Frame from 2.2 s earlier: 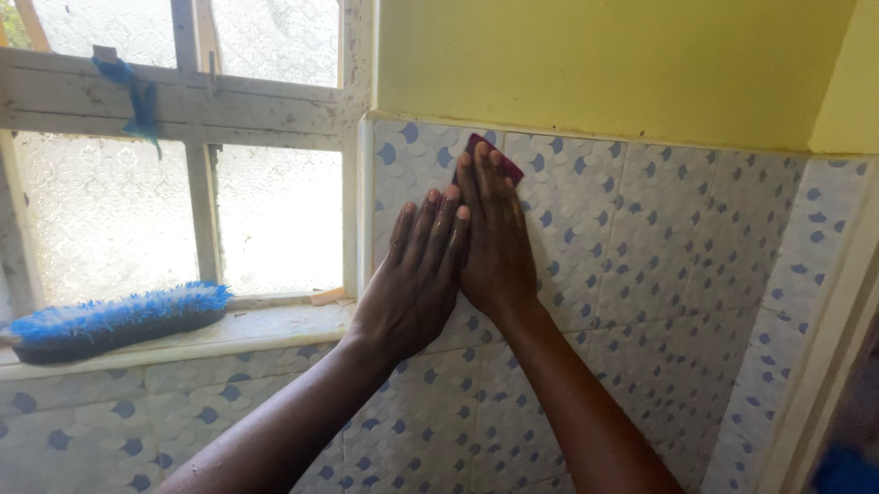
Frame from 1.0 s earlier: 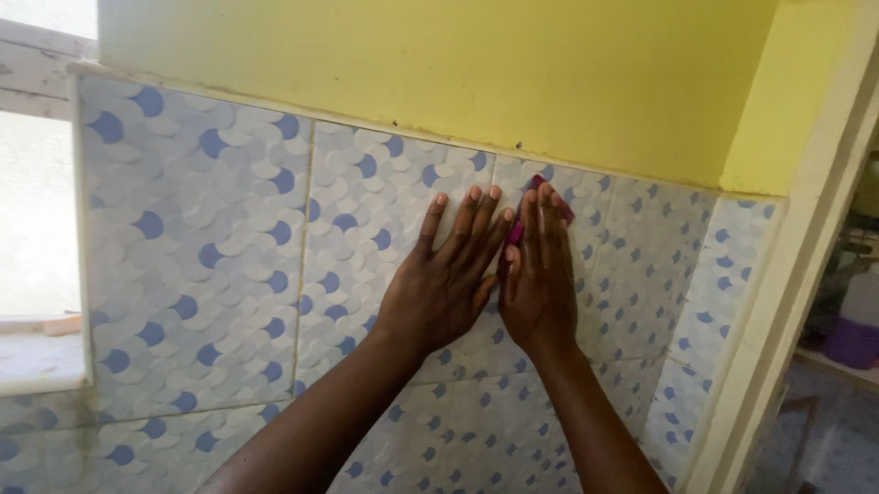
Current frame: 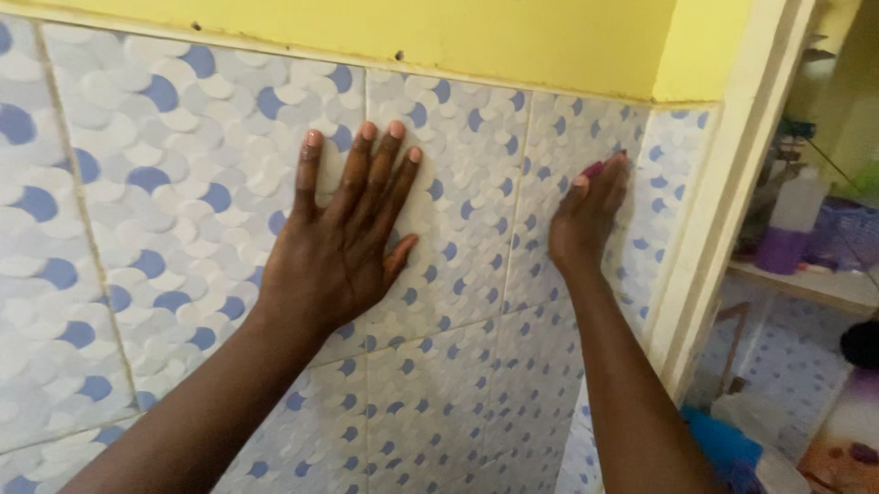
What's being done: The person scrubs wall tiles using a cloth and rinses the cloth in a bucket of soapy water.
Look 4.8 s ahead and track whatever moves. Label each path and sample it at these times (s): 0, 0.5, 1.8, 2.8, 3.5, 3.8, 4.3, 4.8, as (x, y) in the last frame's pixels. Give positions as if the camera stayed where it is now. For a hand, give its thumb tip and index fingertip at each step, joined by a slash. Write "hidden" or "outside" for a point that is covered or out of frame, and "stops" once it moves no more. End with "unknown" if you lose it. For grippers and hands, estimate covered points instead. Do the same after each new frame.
maroon scrubbing cloth: (602, 174) (602, 139) (613, 163) (508, 225) (442, 223) (484, 246) (223, 325) (153, 365)
left hand: (416, 239)/(414, 153) (416, 245)/(417, 151) (433, 241)/(419, 144) (420, 250)/(409, 159) (405, 245)/(405, 168) (351, 308)/(364, 239) (148, 378)/(127, 307) (71, 458)/(45, 390)
right hand: (579, 176)/(618, 156) (579, 152)/(618, 116) (599, 175)/(622, 136) (485, 256)/(501, 213) (403, 268)/(432, 217) (456, 269)/(482, 224) (197, 390)/(174, 323) (118, 442)/(88, 371)

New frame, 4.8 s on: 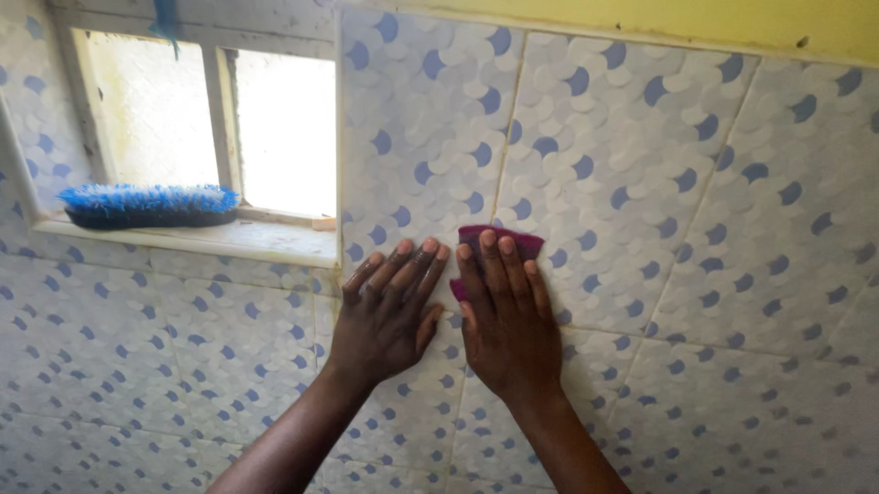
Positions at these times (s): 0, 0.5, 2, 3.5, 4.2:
maroon scrubbing cloth: (496, 258) (585, 259) (547, 291) (534, 301) (529, 302)
left hand: (439, 303)/(440, 254) (439, 319)/(443, 265) (418, 361)/(429, 295) (426, 368)/(429, 299) (425, 371)/(430, 301)
right hand: (462, 304)/(465, 248) (537, 277)/(593, 239) (510, 303)/(558, 271) (495, 315)/(543, 284) (490, 315)/(537, 284)

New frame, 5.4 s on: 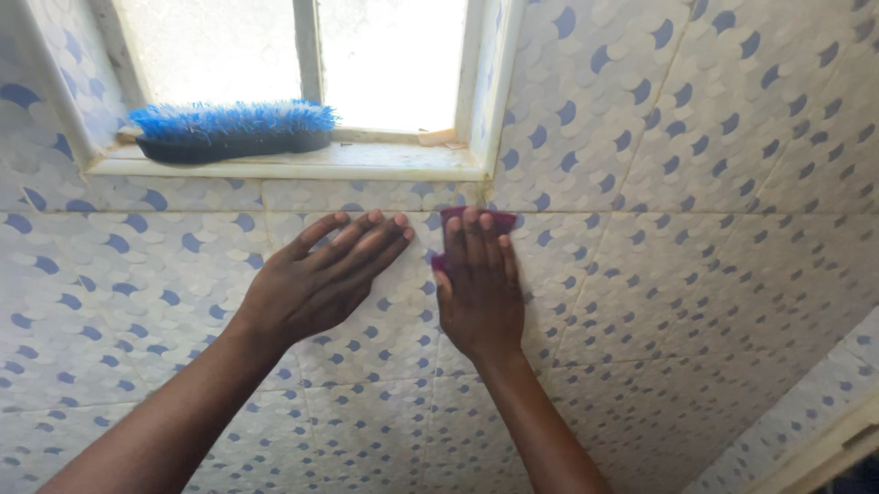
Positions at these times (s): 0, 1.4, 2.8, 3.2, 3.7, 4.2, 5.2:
maroon scrubbing cloth: (475, 236) (367, 209) (500, 240) (599, 200) (370, 235) (323, 264) (237, 192)
left hand: (366, 271)/(402, 232) (303, 245)/(320, 221) (486, 307)/(501, 259) (570, 254)/(607, 205) (366, 295)/(372, 244) (309, 327)/(311, 264) (253, 258)/(209, 198)
right hand: (438, 272)/(456, 221) (335, 257)/(340, 203) (498, 292)/(490, 248) (569, 244)/(581, 195) (371, 286)/(351, 233) (340, 301)/(327, 270) (254, 240)/(220, 189)

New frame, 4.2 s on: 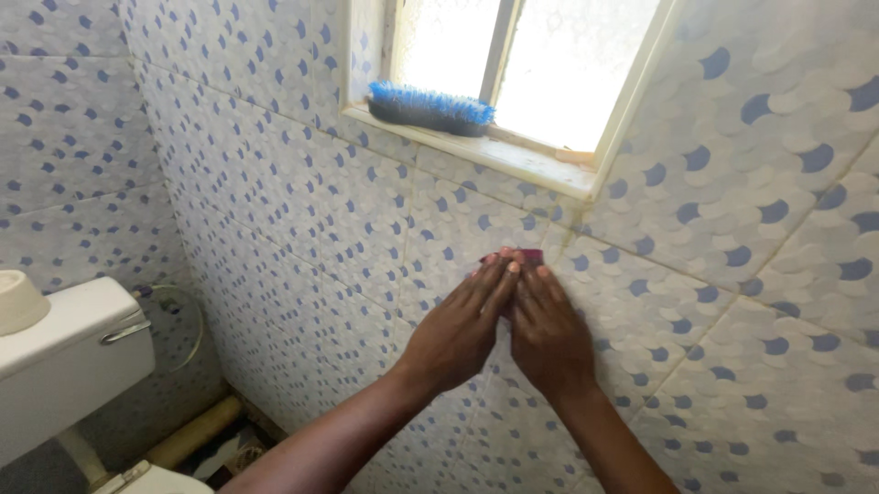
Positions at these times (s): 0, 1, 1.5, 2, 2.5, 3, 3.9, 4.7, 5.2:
maroon scrubbing cloth: (512, 266) (477, 185) (333, 130) (321, 33) outside outside outside outside (328, 5)
left hand: (479, 312)/(505, 261) (465, 239)/(460, 182) (339, 185)/(314, 131) (307, 93)/(291, 33) (291, 30)/outside (314, 21)/outside (316, 25)/outside (297, 3)/outside (305, 46)/outside
right hand: (512, 304)/(513, 273) (471, 225)/(467, 179) (348, 177)/(318, 131) (330, 96)/(314, 40) (308, 21)/outside (333, 30)/(319, 8) (325, 26)/outside (305, 7)/outside (326, 71)/(340, 17)

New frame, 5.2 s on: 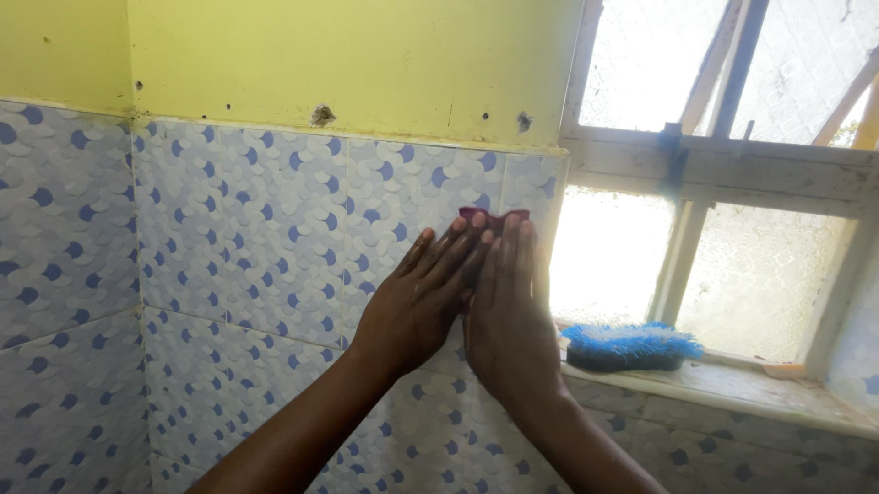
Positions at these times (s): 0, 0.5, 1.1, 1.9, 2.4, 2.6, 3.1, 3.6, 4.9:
maroon scrubbing cloth: (494, 231) (420, 242) (387, 237) (415, 295) (454, 346) (463, 375) (460, 201) (404, 219) (337, 379)
left hand: (463, 278)/(476, 221) (420, 305)/(399, 245) (391, 307)/(378, 252) (413, 364)/(404, 307) (457, 427)/(449, 362) (493, 451)/(454, 383) (408, 289)/(415, 235) (391, 298)/(377, 241) (340, 454)/(345, 379)
right hand: (470, 298)/(499, 240) (431, 303)/(404, 244) (393, 301)/(374, 243) (419, 355)/(401, 301) (447, 419)/(445, 355) (469, 445)/(455, 385) (419, 252)/(451, 190) (406, 279)/(394, 220) (351, 431)/(330, 379)

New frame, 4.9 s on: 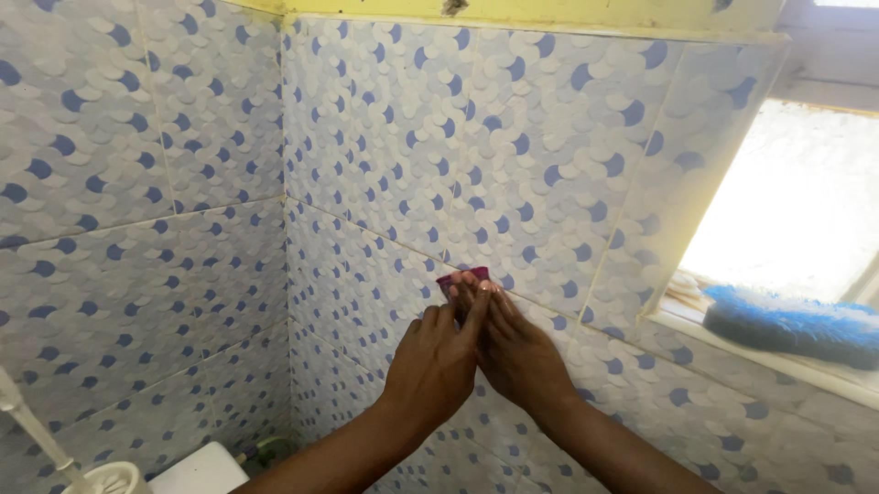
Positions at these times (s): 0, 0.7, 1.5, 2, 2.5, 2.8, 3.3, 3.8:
maroon scrubbing cloth: (464, 287) (579, 301) (553, 335) (603, 277) (447, 301) (529, 322) (532, 248) (567, 177)
left hand: (462, 356)/(472, 289) (549, 386)/(575, 307) (543, 430)/(569, 355) (568, 336)/(613, 283) (452, 365)/(435, 308) (514, 387)/(519, 320) (527, 298)/(519, 242) (543, 241)/(557, 180)
right hand: (473, 337)/(459, 286) (585, 347)/(578, 308) (557, 401)/(549, 346) (547, 326)/(583, 273) (455, 363)/(448, 316) (531, 379)/(532, 331) (533, 306)/(537, 252) (543, 248)/(561, 183)

